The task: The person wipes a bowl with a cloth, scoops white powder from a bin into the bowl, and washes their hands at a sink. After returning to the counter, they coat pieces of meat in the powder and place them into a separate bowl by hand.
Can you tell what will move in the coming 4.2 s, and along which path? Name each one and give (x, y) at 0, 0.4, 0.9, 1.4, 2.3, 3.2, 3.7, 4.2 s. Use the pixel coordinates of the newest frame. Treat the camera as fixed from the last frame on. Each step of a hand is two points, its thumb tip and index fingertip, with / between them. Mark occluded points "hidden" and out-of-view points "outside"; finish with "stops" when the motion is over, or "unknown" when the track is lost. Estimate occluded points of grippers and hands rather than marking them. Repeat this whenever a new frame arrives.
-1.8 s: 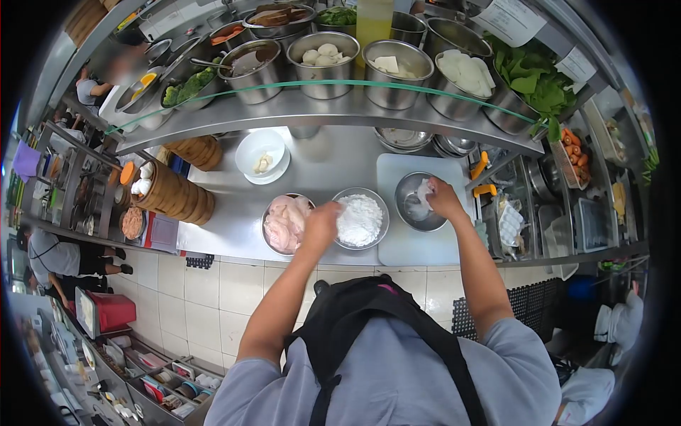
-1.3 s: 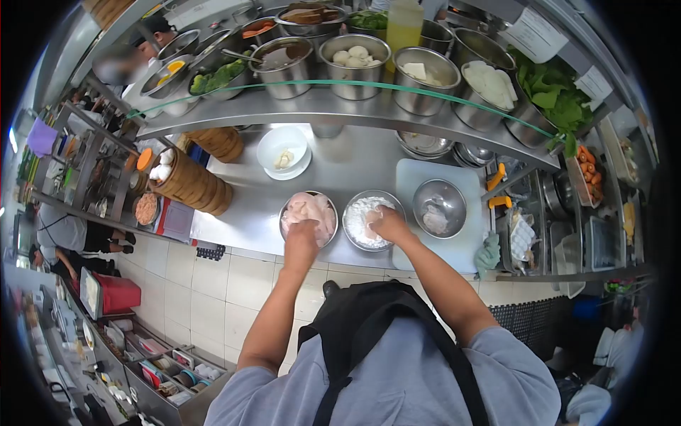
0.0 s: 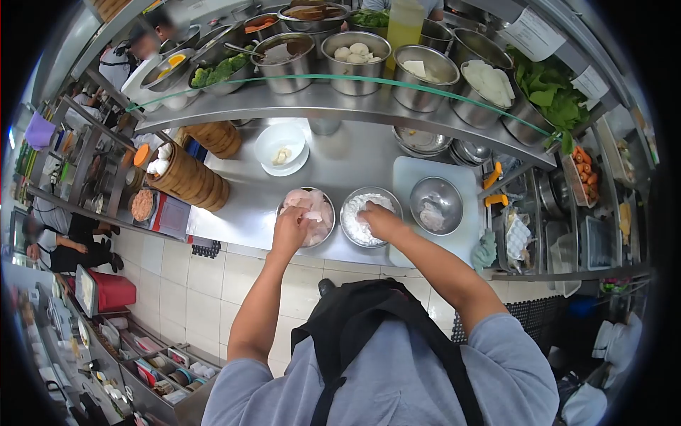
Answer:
slice of pale pink meat: (363, 217) (363, 217) (371, 209) (423, 197) (434, 214) stops
slice of pale pink meat: (311, 215) (302, 220) (296, 217) (350, 207) (365, 209) (362, 222) (372, 198) (373, 199)
left hand: (307, 217)/(307, 210) (298, 223)/(297, 216) (296, 219)/(294, 213) (348, 208)/(347, 207) (327, 215)/(326, 207) (324, 226)/(322, 218) (319, 226)/(317, 218) (318, 226)/(316, 218)
right hand: (370, 224)/(361, 215) (370, 220)/(365, 202) (373, 214)/(368, 203) (425, 199)/(424, 190) (364, 217)/(364, 200) (368, 224)/(361, 212) (372, 203)/(370, 195) (372, 208)/(371, 194)

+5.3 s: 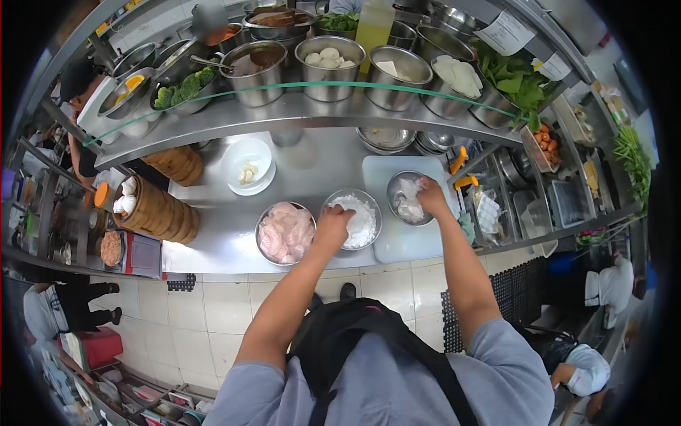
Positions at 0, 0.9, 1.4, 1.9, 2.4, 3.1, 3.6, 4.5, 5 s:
slice of pale pink meat: (343, 211) (347, 212) (340, 219) (349, 215) (347, 213) (346, 206) (407, 190) hidden hidden
slice of pale pink meat: hidden hidden hidden (277, 221) (272, 235) (284, 230) (320, 217) (342, 210) (346, 215)
left hand: (342, 220)/(353, 211) (288, 212)/(284, 204) (284, 212)/(282, 204) (279, 216)/(275, 210) (277, 235)/(273, 230) (289, 234)/(285, 228) (317, 220)/(316, 211) (282, 242)/(276, 229) (284, 241)/(279, 228)
right hand: (418, 190)/(419, 177) (347, 222)/(344, 206) (343, 226)/(340, 210) (352, 218)/(345, 208) (351, 218)/(344, 209) (354, 218)/(346, 210) (412, 193)/(409, 180) (352, 218)/(346, 210) (355, 218)/(344, 209)

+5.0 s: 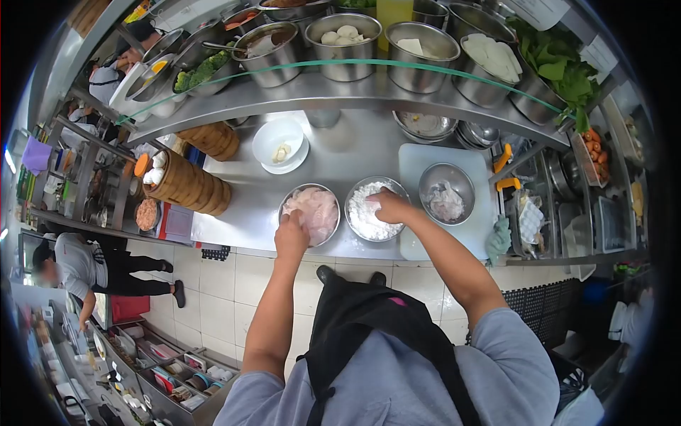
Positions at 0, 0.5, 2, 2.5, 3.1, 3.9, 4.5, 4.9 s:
slice of pale pink meat: (372, 203) (376, 200) (427, 187) hidden hidden hidden hidden hidden
slice of pale pink meat: hidden (300, 214) (377, 208) (376, 191) (373, 199) (373, 208) (376, 201) (402, 186)
left hand: (304, 223)/(299, 210) (303, 223)/(299, 210) (341, 220)/(347, 209) (306, 220)/(299, 203) (305, 220)/(300, 202) (306, 220)/(301, 202) (293, 207)/(290, 202) (301, 208)/(294, 201)
right hand: (381, 207)/(371, 197) (376, 209)/(376, 197) (426, 193)/(427, 182) (378, 202)/(376, 186) (380, 203)/(372, 194) (379, 211)/(372, 204) (377, 210)/(375, 194) (397, 192)/(393, 182)

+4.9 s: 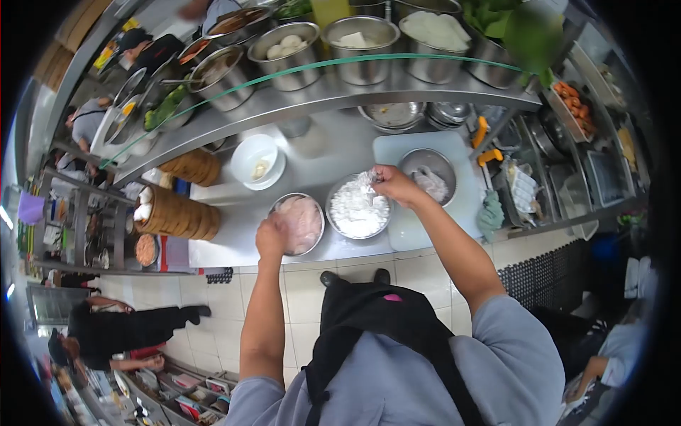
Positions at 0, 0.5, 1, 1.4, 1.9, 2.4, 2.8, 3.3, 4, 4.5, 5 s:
slice of pale pink meat: (375, 180) (428, 168) hidden hidden hidden hidden hidden hidden hidden hidden hidden
slice of pale pink meat: (278, 219) (278, 214) (355, 211) (350, 197) (352, 197) (353, 200) (356, 199) (354, 202) (420, 167) hidden hidden
slice of pale pink meat: hidden hidden hidden hidden (292, 212) (278, 232) (279, 241) (282, 239) (335, 207) (355, 208) (351, 201)
left hand: (284, 219)/(277, 213) (278, 215)/(277, 209) (341, 221)/(345, 214) (288, 207)/(287, 199) (289, 207)/(288, 201) (283, 234)/(280, 227) (283, 239)/(281, 233) (287, 238)/(285, 232) (331, 212)/(334, 202) (301, 224)/(305, 217) (309, 227)/(306, 214)
right hand: (373, 186)/(367, 178) (429, 169)/(432, 158) (361, 199)/(364, 184) (353, 205)/(352, 189) (359, 207)/(352, 191) (360, 202)/(355, 188) (359, 199)/(352, 192) (362, 206)/(356, 200) (423, 169)/(419, 158) (362, 203)/(361, 192) (359, 210)/(352, 192)

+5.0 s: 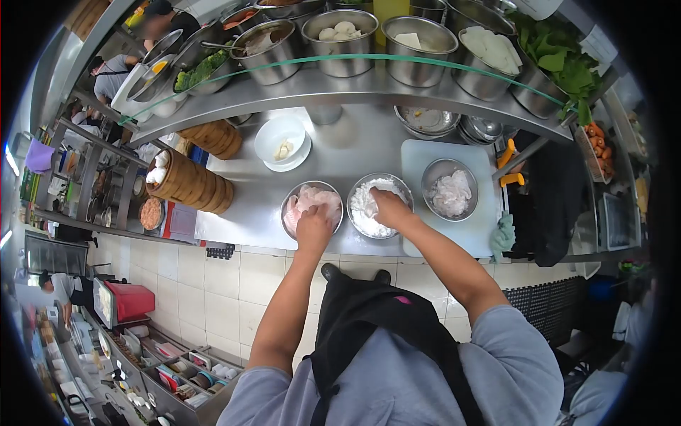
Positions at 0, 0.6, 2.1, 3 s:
slice of pale pink meat: (372, 199) (382, 191) (435, 183) (448, 188)
slice of pale pink meat: hidden hidden (298, 206) (373, 203)
left hand: (327, 218)/(326, 204) (328, 219)/(327, 205) (316, 220)/(312, 216) (330, 219)/(335, 211)
right hand: (379, 209)/(375, 190) (387, 194)/(384, 188) (439, 184)/(437, 174) (379, 206)/(379, 193)

